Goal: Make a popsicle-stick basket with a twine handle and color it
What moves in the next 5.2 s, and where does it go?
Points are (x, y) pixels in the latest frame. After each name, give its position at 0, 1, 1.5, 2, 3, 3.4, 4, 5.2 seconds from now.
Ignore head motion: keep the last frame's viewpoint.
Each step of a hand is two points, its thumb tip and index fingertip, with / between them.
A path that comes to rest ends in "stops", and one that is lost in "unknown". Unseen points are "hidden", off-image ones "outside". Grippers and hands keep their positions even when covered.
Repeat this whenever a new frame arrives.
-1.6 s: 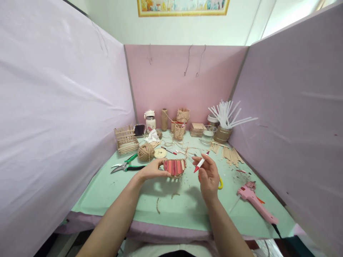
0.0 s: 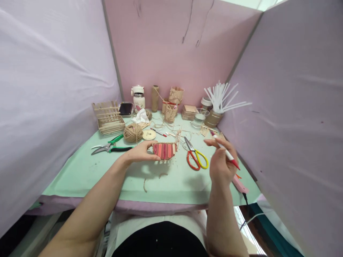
red and white marker: (225, 151) (195, 152) (195, 151) (195, 150) (195, 150) stops
right hand: (223, 146)/(218, 141) (186, 149)/(184, 152) (185, 148)/(183, 148) (185, 147)/(183, 149) (184, 148)/(183, 151) (185, 148)/(183, 151) (185, 149)/(183, 152) (185, 151)/(184, 154)

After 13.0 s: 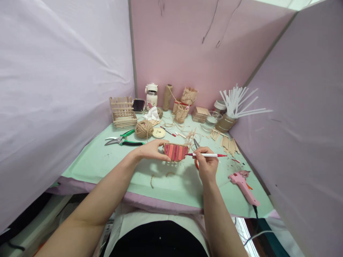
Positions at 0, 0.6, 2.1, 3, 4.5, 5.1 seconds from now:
red and white marker: (206, 155) (207, 154) (208, 156) (207, 156) (204, 168) (204, 168)
right hand: (196, 151)/(195, 154) (197, 150)/(195, 154) (198, 151)/(196, 152) (198, 153)/(196, 155) (194, 159)/(193, 161) (194, 160)/(193, 162)

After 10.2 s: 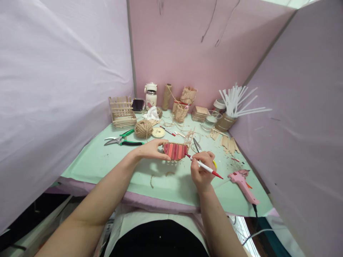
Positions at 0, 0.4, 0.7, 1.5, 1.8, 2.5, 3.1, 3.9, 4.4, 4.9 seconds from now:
striped popsicle-stick basket: (175, 151) (175, 151) (175, 151) (176, 147) (179, 144) (177, 148) (173, 149) (176, 154) (177, 146) hidden
red and white marker: (205, 167) (205, 166) (206, 167) (209, 158) (204, 159) (200, 159) (189, 162) (193, 167) (199, 158) (220, 142)
left hand: (171, 160)/(173, 150) (171, 160)/(173, 150) (171, 160)/(172, 150) (175, 157)/(169, 149) (178, 158)/(173, 148) (167, 133)/(162, 126) unknown
right hand: (194, 158)/(193, 161) (193, 158)/(192, 160) (195, 159)/(194, 161) (203, 151)/(201, 149) (198, 153)/(201, 148) (193, 157)/(195, 151) (183, 157)/(183, 151) (178, 166)/(190, 159) (185, 155)/(195, 152) (219, 136)/(208, 131)

